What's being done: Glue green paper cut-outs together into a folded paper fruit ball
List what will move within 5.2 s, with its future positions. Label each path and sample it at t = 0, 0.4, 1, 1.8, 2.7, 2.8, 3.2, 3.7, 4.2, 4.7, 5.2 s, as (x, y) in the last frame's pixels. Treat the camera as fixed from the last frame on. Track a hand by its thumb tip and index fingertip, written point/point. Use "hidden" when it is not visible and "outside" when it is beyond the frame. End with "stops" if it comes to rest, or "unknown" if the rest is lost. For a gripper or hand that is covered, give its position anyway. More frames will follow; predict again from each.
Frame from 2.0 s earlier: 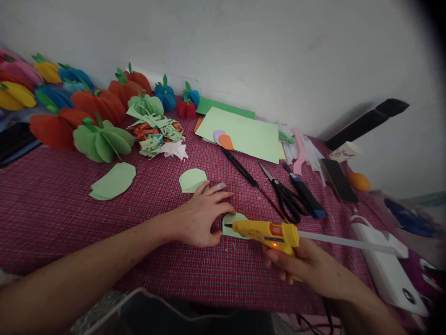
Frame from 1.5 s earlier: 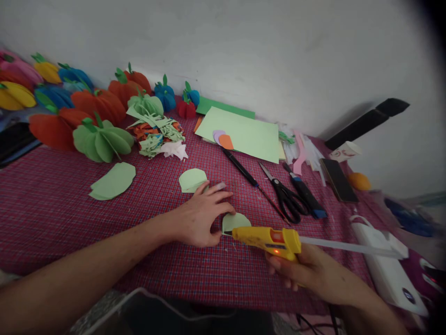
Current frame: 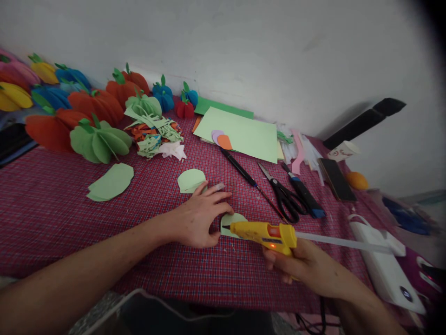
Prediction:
yellow hot glue gun: (271, 234) (273, 240) (271, 230) (284, 226) (268, 222) (268, 220) (267, 224) (267, 231) (266, 222) (271, 219) (273, 218)
left hand: (216, 234)/(233, 216) (216, 234)/(233, 216) (216, 234)/(233, 215) (246, 272)/(242, 243) (258, 306)/(240, 242) stops
right hand: (263, 252)/(267, 263) (267, 259)/(271, 270) (263, 248)/(259, 249) (279, 248)/(278, 254) (265, 244)/(267, 247) (265, 240)/(268, 247) (266, 249)/(270, 251) (266, 254)/(268, 256) (264, 246)/(268, 250) (268, 240)/(275, 249) (269, 239)/(276, 252)

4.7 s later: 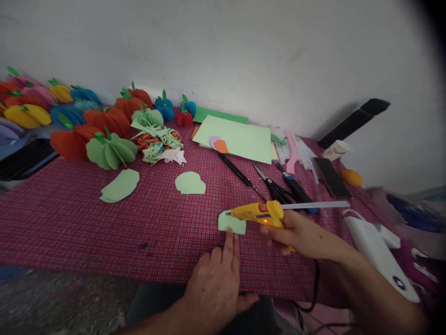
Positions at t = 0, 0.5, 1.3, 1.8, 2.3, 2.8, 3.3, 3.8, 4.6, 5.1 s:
yellow hot glue gun: (263, 213) (265, 213) (267, 213) (272, 214) (278, 217) (284, 225) (287, 235) (287, 236) (283, 223) (286, 235)
right hand: (260, 231)/(267, 241) (260, 231)/(268, 243) (264, 232)/(271, 242) (268, 230)/(272, 240) (274, 234)/(278, 241) (282, 242)/(287, 251) (285, 254)/(288, 259) (286, 256)/(288, 260) (281, 241)/(289, 250) (287, 255)/(288, 260)

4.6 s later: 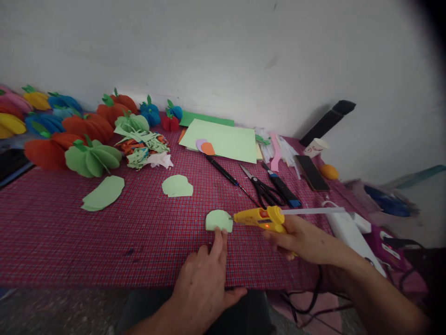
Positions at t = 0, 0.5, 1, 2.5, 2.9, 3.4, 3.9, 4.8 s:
yellow hot glue gun: (266, 218) (268, 229) (266, 220) (242, 211) (241, 215) (240, 214) (258, 200) (285, 195)
left hand: (237, 286)/(225, 233) (238, 288)/(225, 233) (239, 288)/(224, 234) (241, 289)/(225, 234) (240, 290)/(224, 236) (240, 289)/(225, 238) (239, 289)/(224, 236) (185, 196)/(175, 181)
right hand: (263, 235)/(271, 242) (269, 247)/(271, 252) (263, 236)/(268, 243) (239, 227)/(241, 230) (239, 234)/(247, 237) (239, 235)/(248, 238) (251, 217)/(261, 230) (288, 203)/(289, 190)

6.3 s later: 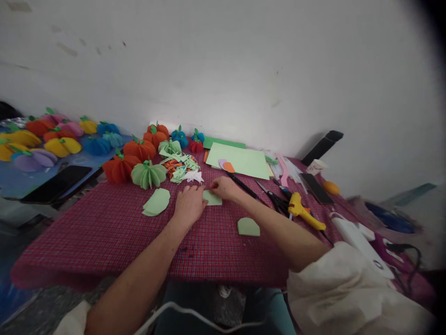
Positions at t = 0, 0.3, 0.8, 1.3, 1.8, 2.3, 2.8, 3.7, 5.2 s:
light green paper cut-out: (211, 196) (211, 187) (220, 187) (220, 186) (215, 188) (216, 187) (220, 190) (249, 206) (251, 225)
left hand: (206, 201)/(205, 189) (204, 188)/(201, 176) (215, 187)/(216, 191) (213, 186)/(218, 193) (214, 187)/(217, 194) (214, 185)/(216, 195) (218, 187)/(219, 193) (251, 204)/(243, 213) (248, 219)/(243, 200)
right hand: (211, 191)/(210, 192) (219, 184)/(218, 186) (228, 183)/(230, 184) (229, 185)/(229, 187) (218, 190)/(213, 193) (218, 191)/(212, 198) (222, 185)/(216, 195) (259, 218)/(254, 207) (260, 220)/(259, 223)

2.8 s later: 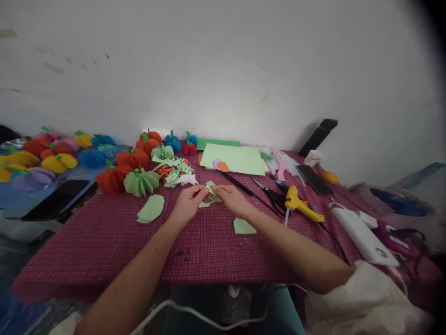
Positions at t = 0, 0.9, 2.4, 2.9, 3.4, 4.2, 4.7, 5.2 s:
light green paper cut-out: (212, 191) (244, 205) (248, 222) (247, 223) (249, 221) (247, 225) stops
left hand: (208, 188)/(211, 195) (242, 203)/(235, 213) (242, 218)/(237, 199) (242, 224)/(238, 200) (243, 220)/(237, 197) (240, 221)/(241, 219) (243, 237)/(249, 227) (245, 236)/(248, 233)
right hand: (212, 187)/(207, 197) (251, 216)/(245, 205) (254, 217)/(254, 221) (254, 219)/(254, 223) (256, 217)/(256, 222) (253, 220)/(252, 224) stops

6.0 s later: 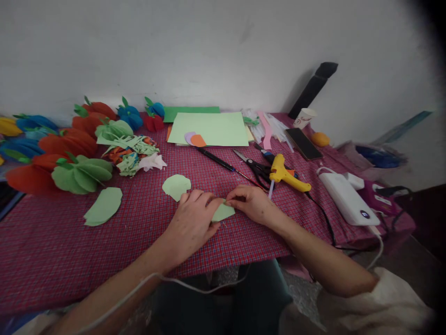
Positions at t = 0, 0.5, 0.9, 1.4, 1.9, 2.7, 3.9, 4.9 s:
light green paper cut-out: (223, 211) (220, 210) (220, 210) (220, 210) (219, 211) (219, 211) (213, 213) (218, 212)
left hand: (218, 222)/(225, 208) (215, 220)/(219, 186) (216, 221)/(217, 183) (216, 220)/(218, 183) (202, 212)/(217, 194) (194, 225)/(221, 218) (196, 214)/(216, 205) (201, 226)/(215, 220)
right hand: (227, 203)/(225, 204) (226, 203)/(225, 204) (225, 203)/(224, 204) (226, 204)/(224, 204) (226, 205)/(227, 194) (229, 210)/(231, 200) (224, 219)/(214, 223) (239, 224)/(223, 228)

